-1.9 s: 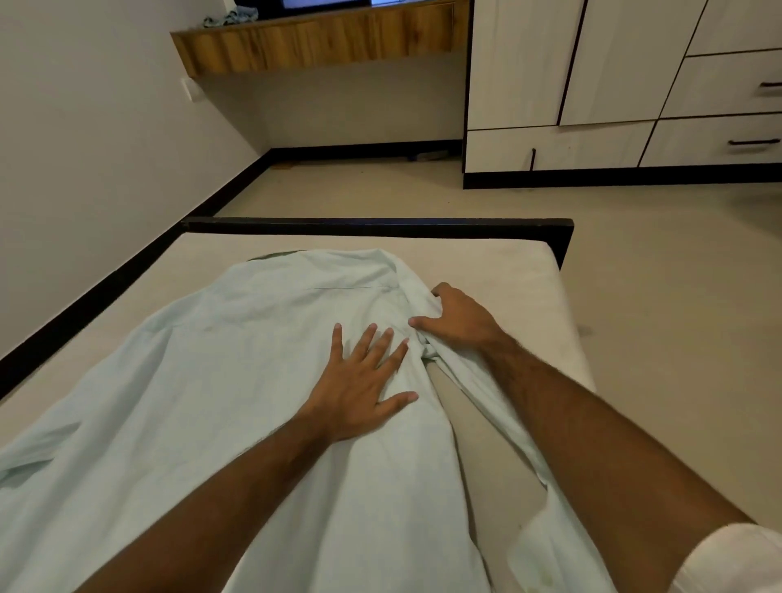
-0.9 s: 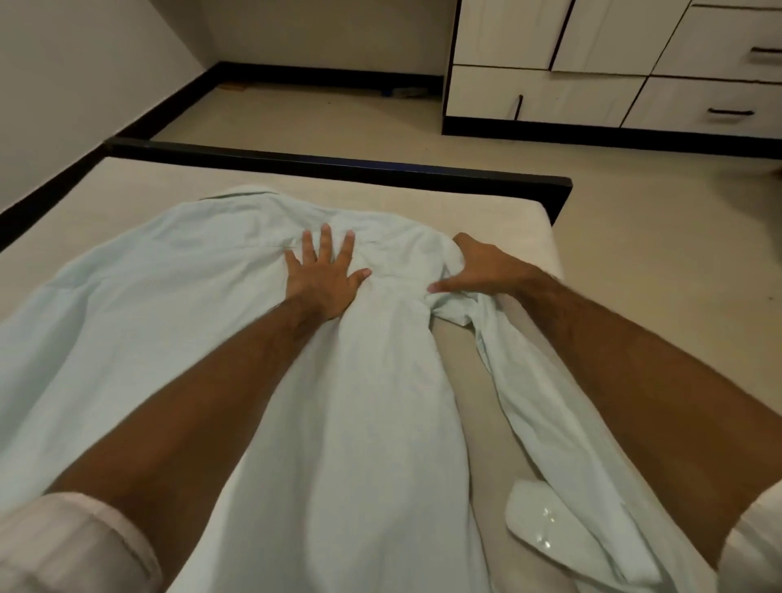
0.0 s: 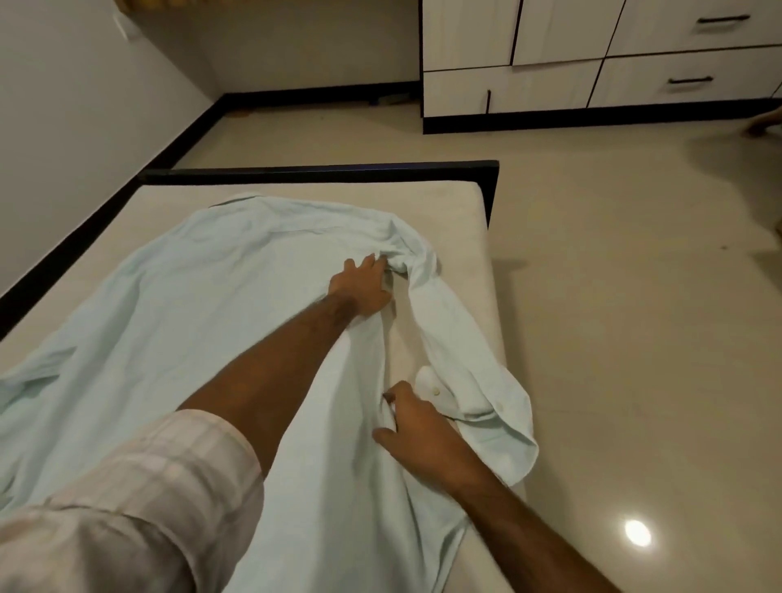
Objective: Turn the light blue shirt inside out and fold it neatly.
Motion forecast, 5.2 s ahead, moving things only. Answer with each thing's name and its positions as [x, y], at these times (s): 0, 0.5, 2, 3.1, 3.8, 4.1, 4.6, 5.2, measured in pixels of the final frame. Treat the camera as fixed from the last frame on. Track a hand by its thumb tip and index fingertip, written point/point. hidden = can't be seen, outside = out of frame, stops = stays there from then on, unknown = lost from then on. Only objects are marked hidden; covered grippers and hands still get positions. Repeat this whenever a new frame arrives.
light blue shirt: [232, 361] [237, 365] [265, 354] [276, 349] [253, 355] [232, 358] [157, 393] [152, 402]
left hand: [384, 294]/[378, 258] [364, 290]/[376, 269] [389, 278]/[370, 271] [379, 266]/[372, 277] [380, 289]/[384, 291] [363, 290]/[363, 276] [266, 318]/[254, 269] [254, 371]/[245, 325]
right hand: [372, 427]/[384, 407] [384, 446]/[400, 420] [429, 456]/[446, 451] [453, 429]/[442, 445] [466, 461]/[462, 451] [423, 469]/[429, 444] [292, 571]/[265, 471] outside/[241, 566]

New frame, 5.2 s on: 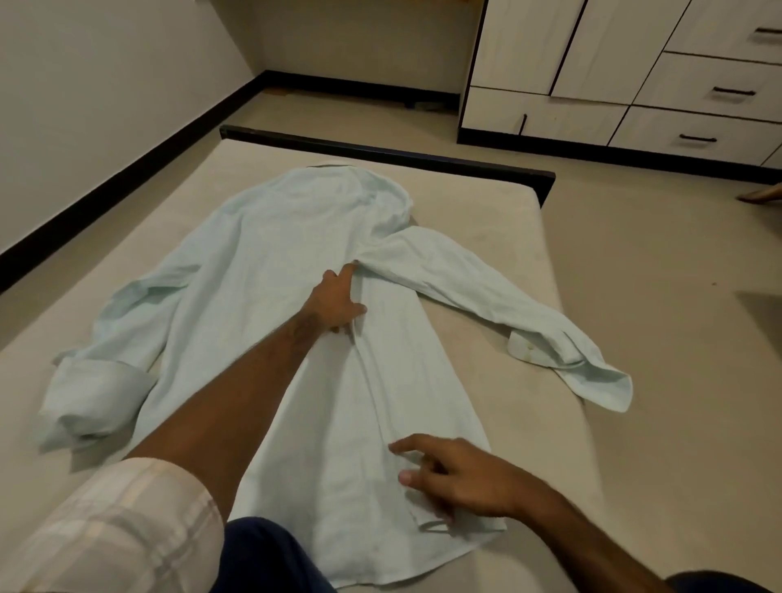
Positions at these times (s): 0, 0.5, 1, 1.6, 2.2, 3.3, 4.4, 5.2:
light blue shirt: [299, 312] [295, 330] [313, 332] [303, 291] [307, 288] [302, 296] [335, 330] [307, 339]
left hand: [361, 308]/[354, 269] [347, 357]/[356, 349] [373, 334]/[379, 311] [361, 275]/[360, 249] [353, 268]/[362, 247] [350, 284]/[345, 276] [481, 310]/[421, 262] [394, 427]/[388, 402]
right hand: [401, 473]/[388, 441] [433, 529]/[414, 477] [474, 387]/[459, 375] [414, 227]/[428, 213] [382, 173]/[400, 181] [496, 303]/[519, 305] [532, 342]/[511, 338] [464, 454]/[457, 433]

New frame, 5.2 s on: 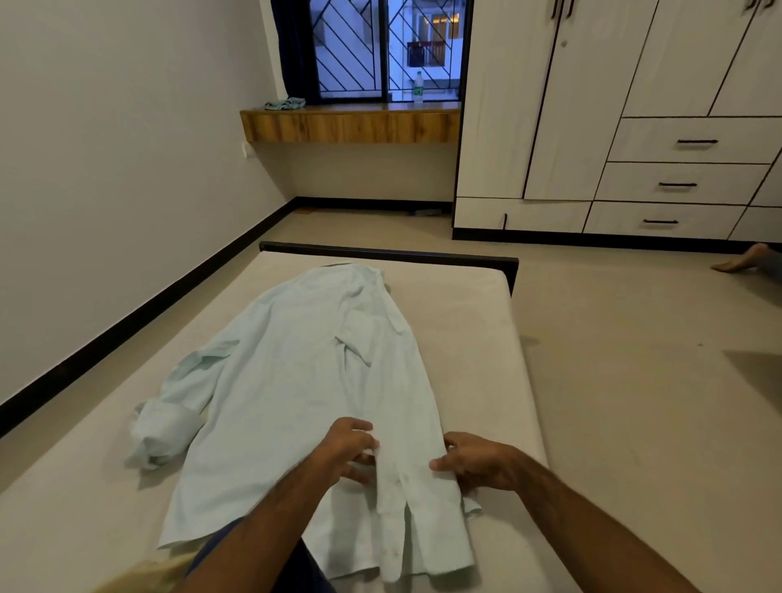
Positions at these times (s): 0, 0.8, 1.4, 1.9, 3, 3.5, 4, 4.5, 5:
left hand: [375, 446]/[372, 430] [358, 338]/[350, 327] [337, 341]/[327, 336] [338, 324]/[332, 310] [373, 350]/[371, 330] [421, 456]/[410, 410] [421, 502]/[413, 480] [377, 537]/[392, 490] [402, 483]/[387, 485]
right hand: [427, 463]/[426, 453] [406, 341]/[412, 346] [392, 351]/[389, 350] [377, 328]/[387, 322] [386, 363]/[397, 334] [419, 451]/[425, 400] [444, 487]/[457, 488] [454, 528]/[428, 503] [432, 471]/[450, 472]

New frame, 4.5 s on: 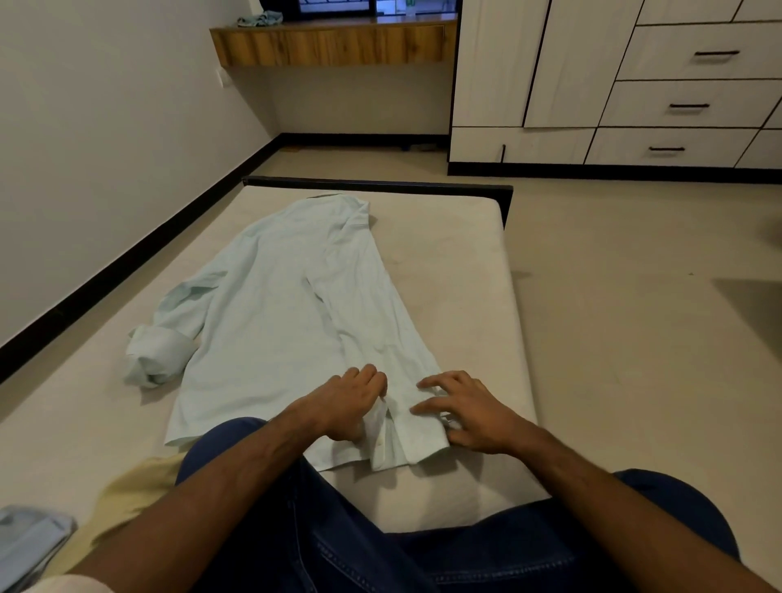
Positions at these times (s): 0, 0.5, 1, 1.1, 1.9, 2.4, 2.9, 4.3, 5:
light blue shirt: [299, 312] [297, 312] [295, 309] [299, 309] [274, 318] [285, 317] [288, 308] [320, 300] [334, 307]
left hand: [366, 436]/[380, 398] [388, 390]/[375, 394] [332, 371]/[325, 361] [285, 368]/[279, 366] [175, 486]/[183, 438] [162, 396]/[170, 385] [223, 298]/[217, 284] [247, 248]/[229, 225] [306, 282]/[299, 256]
right hand: [437, 427]/[413, 408] [418, 382]/[435, 382] [387, 405]/[380, 390] [353, 400]/[345, 386] [192, 429]/[211, 420] [164, 433]/[177, 382] [199, 381]/[191, 388] [247, 363]/[280, 343] [317, 411]/[307, 355]

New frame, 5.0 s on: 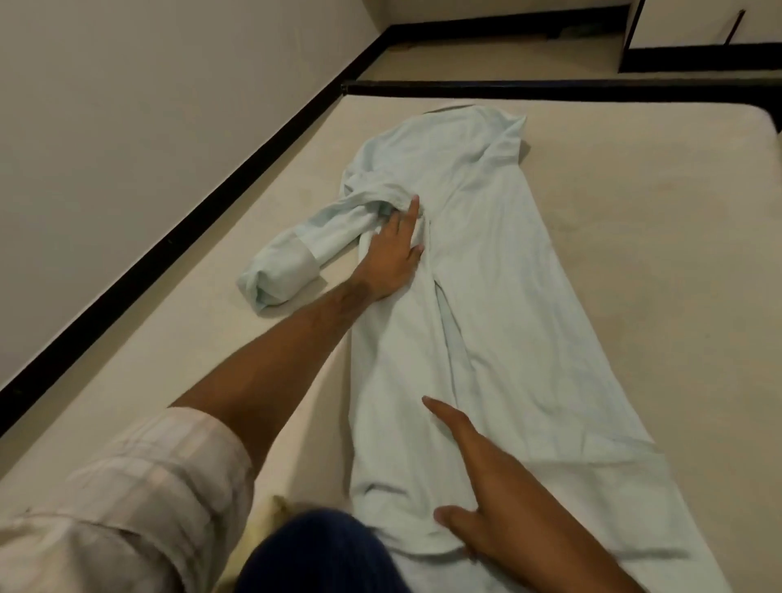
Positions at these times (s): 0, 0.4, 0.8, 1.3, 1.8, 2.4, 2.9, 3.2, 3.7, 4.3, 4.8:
light blue shirt: [464, 306] [458, 315] [445, 330] [439, 327] [443, 294] [442, 300] [451, 298] [454, 304] [448, 301] [447, 275] [446, 265]
left hand: [420, 252]/[412, 208] [359, 375]/[354, 323] [362, 419]/[380, 375] [372, 397]/[374, 339] [295, 267]/[255, 220] [334, 208]/[365, 241] [375, 298]/[340, 285] [393, 356]/[395, 351] [359, 319]/[348, 294] [361, 180]/[365, 194] [364, 176]/[362, 151]
right hand: [432, 510]/[422, 407] [458, 564]/[453, 509] [380, 558]/[355, 531] [376, 562]/[368, 559] [381, 396]/[401, 352] [388, 314]/[390, 299] [417, 432]/[415, 391] [431, 455]/[432, 427] [417, 365]/[443, 339] [396, 217]/[398, 206] [447, 202]/[439, 196]

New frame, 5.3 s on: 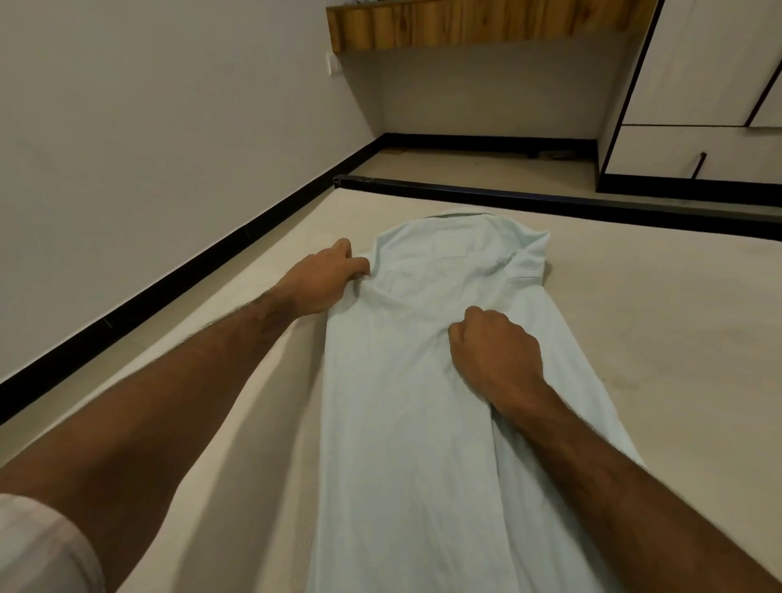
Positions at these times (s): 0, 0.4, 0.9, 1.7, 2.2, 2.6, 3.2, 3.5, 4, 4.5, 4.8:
light blue shirt: [452, 403] [453, 402] [465, 419] [502, 588] outside outside outside outside [517, 592] [479, 442] [486, 457]
left hand: [354, 279]/[366, 277] [359, 265]/[338, 257] [368, 308]/[331, 270] outside unknown
right hand: [463, 316]/[474, 341] [442, 309]/[454, 305] [391, 395]/[402, 341] outside unknown

